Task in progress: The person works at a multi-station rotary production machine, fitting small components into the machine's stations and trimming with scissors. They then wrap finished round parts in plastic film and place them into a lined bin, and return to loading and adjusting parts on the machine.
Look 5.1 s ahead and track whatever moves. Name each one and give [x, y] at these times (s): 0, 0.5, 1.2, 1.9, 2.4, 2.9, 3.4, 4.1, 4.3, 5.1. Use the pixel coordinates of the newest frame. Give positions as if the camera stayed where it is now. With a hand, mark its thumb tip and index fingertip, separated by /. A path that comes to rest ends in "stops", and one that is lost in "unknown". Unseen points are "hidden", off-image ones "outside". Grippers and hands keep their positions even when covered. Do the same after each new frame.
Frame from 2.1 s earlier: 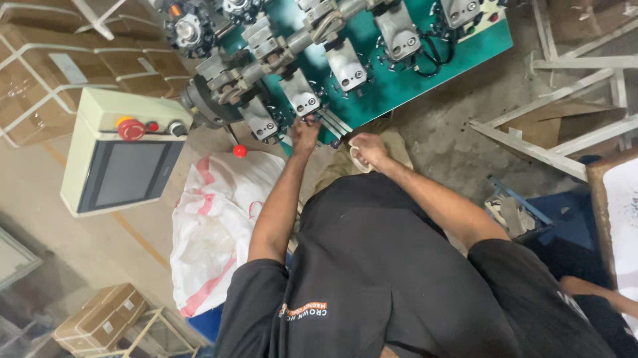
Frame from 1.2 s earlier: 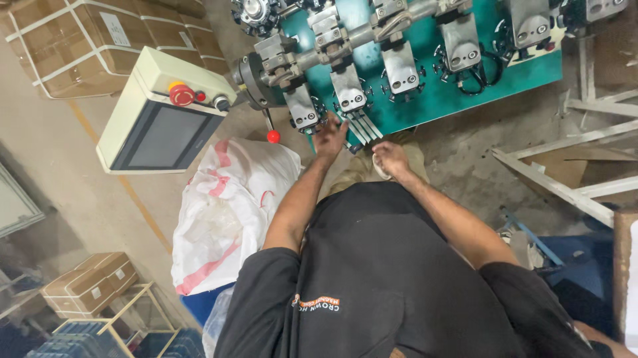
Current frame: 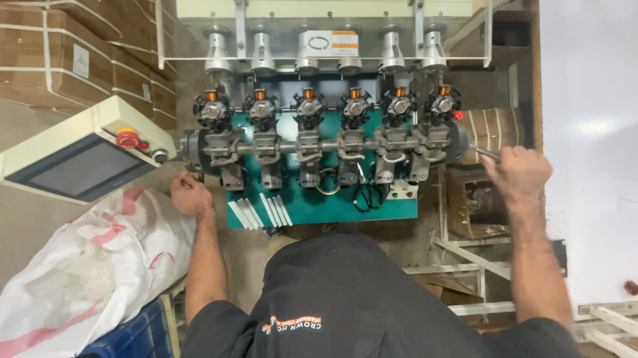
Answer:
black-handled scissors: [366, 190] [366, 190] [366, 190] [355, 195] [355, 197] [360, 257] [473, 160] [477, 138] [476, 138] [430, 136]
short lever with red knob: [187, 183] [195, 190] [193, 189] [190, 190] [195, 192] stops
long lever with red knob: [516, 164] [524, 148] stops
left hand: [184, 169]/[187, 175] [179, 174]/[184, 167] [175, 176]/[182, 167] [178, 174]/[191, 167] [185, 177]/[197, 169] [254, 204]/[263, 201] [395, 162]/[407, 158] [436, 87]/[435, 85] [418, 104]/[417, 103] [388, 107]/[383, 109]
right hand: [484, 155]/[508, 164] [432, 145]/[440, 131] [388, 193]/[400, 190] [343, 181]/[350, 175] [350, 202]/[364, 198] [357, 274]/[359, 269] [471, 175]/[489, 165] [481, 148]/[487, 142] [484, 150]/[488, 140] [433, 149]/[437, 136]

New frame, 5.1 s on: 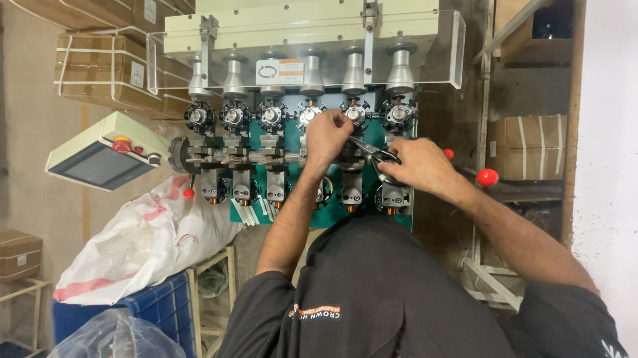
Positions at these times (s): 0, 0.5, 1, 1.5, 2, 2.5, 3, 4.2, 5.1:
black-handled scissors: [377, 155] [387, 168] [363, 156] [330, 160] [334, 163] [276, 157] [301, 163] [227, 154] [231, 153]
left hand: [349, 123]/[346, 125] [337, 128]/[338, 125] [309, 124]/[301, 126] [302, 105]/[303, 102] [289, 133]/[294, 126] [268, 114]/[271, 113] [270, 108]/[274, 106] [233, 119]/[233, 118] [189, 127]/[185, 125]
right hand: [381, 169]/[394, 155] [391, 180]/[402, 170] [370, 171]/[381, 154] [338, 172]/[352, 164] [341, 172]/[352, 161] [286, 165]/[299, 155] [311, 173]/[322, 159] [240, 162]/[255, 153] [245, 167]/[260, 152]

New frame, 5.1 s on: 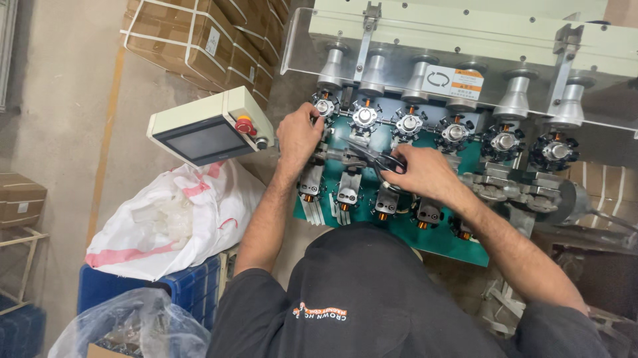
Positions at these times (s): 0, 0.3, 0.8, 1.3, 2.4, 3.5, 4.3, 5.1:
black-handled scissors: [382, 159] [341, 149] [346, 166] [408, 239] [433, 228] stops
black stator with copper coil: [309, 191] [309, 191] [309, 191] [309, 191] [309, 191] [334, 221] [349, 226] [332, 224]
left hand: [321, 118]/[315, 115] [318, 118]/[316, 116] [303, 111]/[306, 109] [309, 121]/[314, 116] [296, 174]/[299, 174] [339, 230]/[339, 217] [353, 222]/[353, 216] [339, 210]/[340, 205]
right hand: [386, 175]/[397, 160] [341, 159]/[355, 152] [349, 176]/[360, 166] [422, 252]/[421, 240] [359, 246]/[361, 243] [345, 206]/[346, 207] [362, 222]/[360, 215] [340, 232]/[339, 229]

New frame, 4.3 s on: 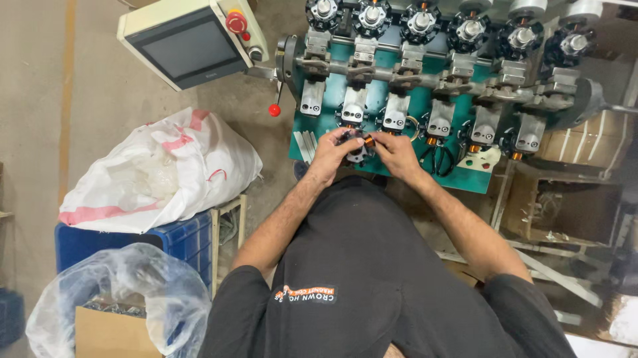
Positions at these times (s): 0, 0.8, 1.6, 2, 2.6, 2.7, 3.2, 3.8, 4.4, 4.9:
black stator with copper coil: [356, 145] [340, 137] [295, 161] [322, 158] [341, 143] [341, 144] [358, 156] [363, 148] [369, 140] [369, 140]
black stator with copper coil: [351, 120] [351, 120] [351, 120] [351, 120] [351, 120] [351, 120] [351, 120] [353, 122] [347, 152] [334, 138]
strip of white tape: hidden hidden [346, 151] [329, 142] [350, 137] [357, 137] hidden hidden hidden hidden
left hand: [360, 142]/[359, 137] [345, 128]/[344, 124] [298, 155]/[302, 153] [323, 164]/[323, 143] [349, 151]/[349, 132] [348, 154]/[347, 125] [334, 165]/[333, 157] [346, 96]/[356, 94] [358, 143]/[352, 132] [344, 135]/[340, 126]
right hand: [369, 141]/[367, 134] [350, 143]/[350, 138] [350, 159]/[350, 163] [341, 149]/[345, 155] [365, 134]/[367, 130] [362, 154]/[365, 135] [364, 155]/[365, 156] [374, 112]/[354, 118] [362, 130]/[348, 144] [369, 151]/[367, 147]

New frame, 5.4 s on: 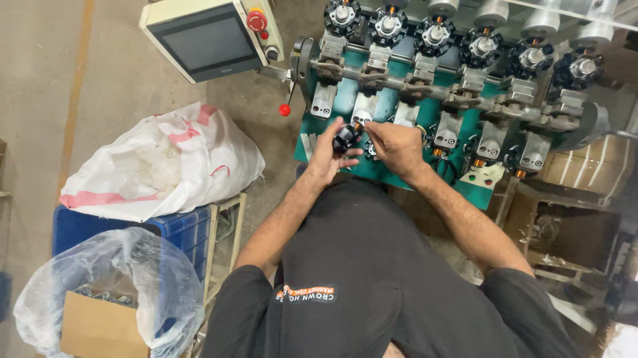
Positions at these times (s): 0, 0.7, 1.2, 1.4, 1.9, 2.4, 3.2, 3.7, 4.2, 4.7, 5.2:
black stator with copper coil: [348, 139] [340, 139] [322, 147] [323, 148] [306, 161] [321, 163] [345, 150] [326, 183] [376, 151] hidden hidden
black stator with copper coil: [399, 133] [399, 133] [399, 133] [399, 133] [399, 133] [399, 133] [399, 133] [399, 133] [399, 133] [401, 138] [382, 151]
strip of white tape: [346, 157] [346, 157] [346, 157] [346, 157] [346, 157] [321, 146] [360, 145] [333, 184] hidden hidden hidden
left hand: [339, 124]/[350, 126] [347, 134]/[347, 130] [329, 141]/[329, 135] [330, 142]/[331, 139] [312, 160]/[312, 160] [319, 176]/[321, 151] [348, 164]/[352, 130] [329, 181]/[347, 164] [380, 139]/[381, 141] [392, 111]/[402, 117] [388, 159]/[383, 142]
right hand: [368, 132]/[367, 126] [373, 49]/[375, 21] [364, 50]/[387, 33] [359, 73]/[370, 47] [354, 168]/[351, 175] [340, 153]/[342, 160] [367, 164]/[371, 143] [336, 191]/[341, 180] [385, 157]/[387, 157] [421, 139]/[400, 146] [398, 139]/[389, 147]

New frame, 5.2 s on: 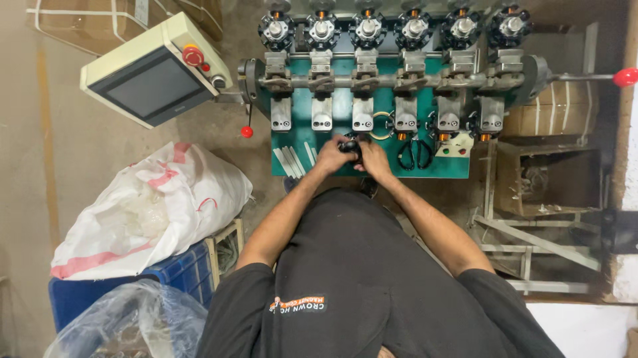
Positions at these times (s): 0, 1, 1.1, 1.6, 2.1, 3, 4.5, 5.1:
black stator with copper coil: [350, 147] [309, 152] [310, 151] [287, 154] [268, 174] [280, 169] [291, 165] [317, 182]
strip of white tape: hidden hidden hidden hidden hidden hidden [314, 161] [326, 184]
left hand: [360, 153]/[351, 138] [293, 139]/[314, 139] [301, 135]/[318, 135] [302, 145]/[300, 140] [285, 162]/[285, 157] [294, 159]/[293, 156] [300, 166]/[310, 157] [321, 188]/[334, 167]
right hand: [364, 132]/[358, 142] [326, 143]/[326, 141] [322, 149]/[323, 146] [323, 51]/[312, 48] [327, 31]/[313, 35] [324, 54]/[310, 50] [326, 156]/[329, 156] [333, 186]/[335, 176]

